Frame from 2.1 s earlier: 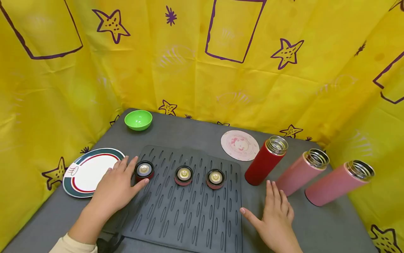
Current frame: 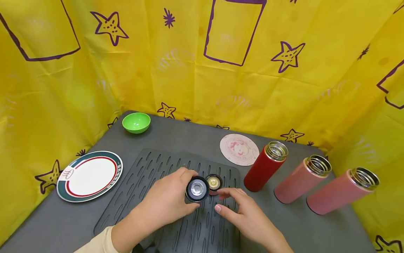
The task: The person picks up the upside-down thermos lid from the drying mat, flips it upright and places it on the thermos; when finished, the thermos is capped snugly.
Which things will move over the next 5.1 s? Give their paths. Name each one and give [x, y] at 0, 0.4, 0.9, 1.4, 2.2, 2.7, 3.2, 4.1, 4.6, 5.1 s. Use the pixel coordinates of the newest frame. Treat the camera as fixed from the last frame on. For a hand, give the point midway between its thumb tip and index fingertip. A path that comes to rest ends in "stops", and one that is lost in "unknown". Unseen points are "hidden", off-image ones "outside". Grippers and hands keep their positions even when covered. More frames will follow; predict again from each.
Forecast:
red thermos lid: [198, 189] [211, 198] [216, 196] [224, 190] [237, 181] [263, 148] [279, 142] [281, 146] stops
left hand: [194, 193] [207, 201] [216, 199] [220, 190] [240, 184] [266, 151] [282, 144] stops
right hand: [214, 202] [215, 206] [220, 201] [234, 192] [252, 186] [275, 165] [264, 163] stops

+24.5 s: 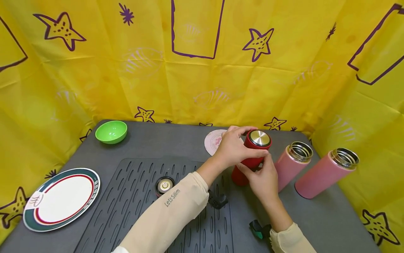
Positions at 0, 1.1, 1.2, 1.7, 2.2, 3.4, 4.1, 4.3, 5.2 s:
pink thermos lid: [165, 186] [165, 186] [165, 186] [165, 186] [165, 186] [165, 185] [201, 199] [206, 202] [217, 197]
left hand: [262, 141] [260, 141] [261, 141] [261, 142] [243, 141] [164, 188] [202, 202] [206, 206] [214, 197]
right hand: [247, 157] [247, 156] [247, 157] [247, 157] [248, 165] [240, 195] [210, 205] [209, 209] [224, 199]

